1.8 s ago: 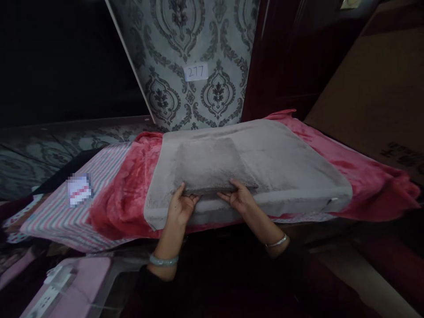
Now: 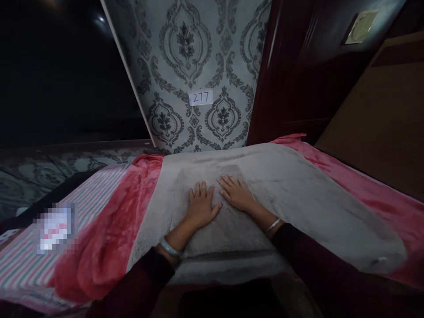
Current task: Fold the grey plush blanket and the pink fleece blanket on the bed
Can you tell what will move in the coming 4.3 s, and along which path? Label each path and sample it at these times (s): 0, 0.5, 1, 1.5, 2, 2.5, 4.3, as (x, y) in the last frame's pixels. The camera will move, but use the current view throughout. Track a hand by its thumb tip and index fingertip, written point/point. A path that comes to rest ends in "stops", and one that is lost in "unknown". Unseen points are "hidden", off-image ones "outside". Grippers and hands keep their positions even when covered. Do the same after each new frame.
left hand: (222, 204)/(215, 188) (219, 204)/(213, 187) (201, 183)/(195, 174) (201, 185)/(196, 175) (220, 223)/(222, 205) (186, 235)/(192, 216) (180, 200)/(182, 194)
right hand: (220, 191)/(215, 181) (221, 178)/(221, 171) (209, 184)/(209, 174) (221, 214)/(214, 200) (225, 232)/(218, 211) (255, 251)/(246, 225) unknown

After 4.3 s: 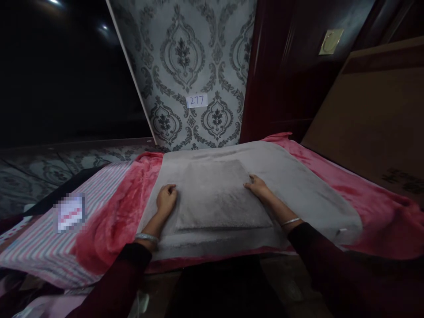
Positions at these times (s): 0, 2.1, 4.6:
small grey plush cloth: (215, 193) (220, 190) (223, 203)
left hand: (179, 188)/(180, 185) (220, 219)/(223, 207) (216, 198)/(219, 185)

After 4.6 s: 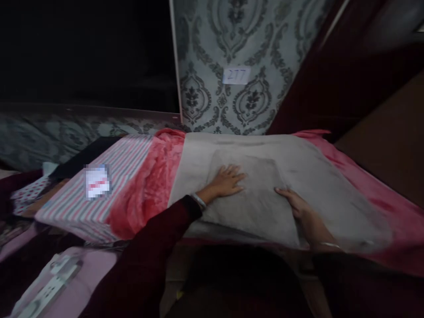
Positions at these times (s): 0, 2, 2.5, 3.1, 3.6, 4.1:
small grey plush cloth: (246, 194) (247, 191) (343, 210) hidden hidden hidden
left hand: (243, 189)/(245, 175) (226, 170)/(227, 166) unknown
right hand: (272, 191)/(274, 186) (280, 194)/(271, 188) outside/(423, 220) unknown

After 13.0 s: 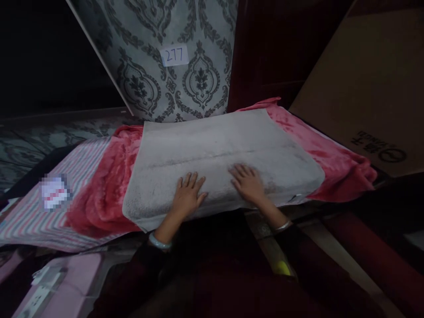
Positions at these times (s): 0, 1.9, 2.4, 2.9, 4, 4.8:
left hand: (204, 192)/(203, 178) (165, 193)/(159, 183) (150, 191)/(141, 184) (148, 175)/(144, 165) (125, 222)/(126, 222) (141, 194)/(136, 182)
right hand: (233, 181)/(229, 171) (289, 158)/(289, 151) unknown

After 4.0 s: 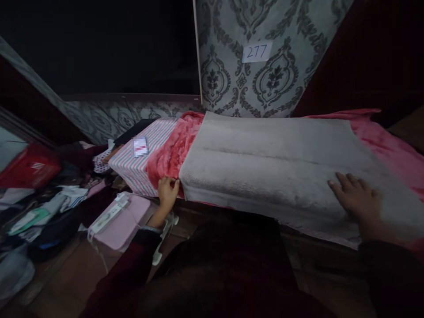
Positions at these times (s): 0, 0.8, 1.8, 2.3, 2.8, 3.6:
large grey plush blanket: (268, 162) (273, 161) (255, 155) (255, 154) (261, 158) (261, 164)
left hand: (177, 181)/(177, 182) (195, 164)/(192, 154) (246, 153)/(249, 145) (244, 153)/(247, 146) (248, 144)/(251, 136) (217, 121)/(211, 119)
right hand: (332, 181)/(337, 173) (328, 180)/(332, 172) (372, 166)/(378, 161) (340, 145)/(340, 140) (308, 141)/(306, 134) (334, 132)/(336, 133)

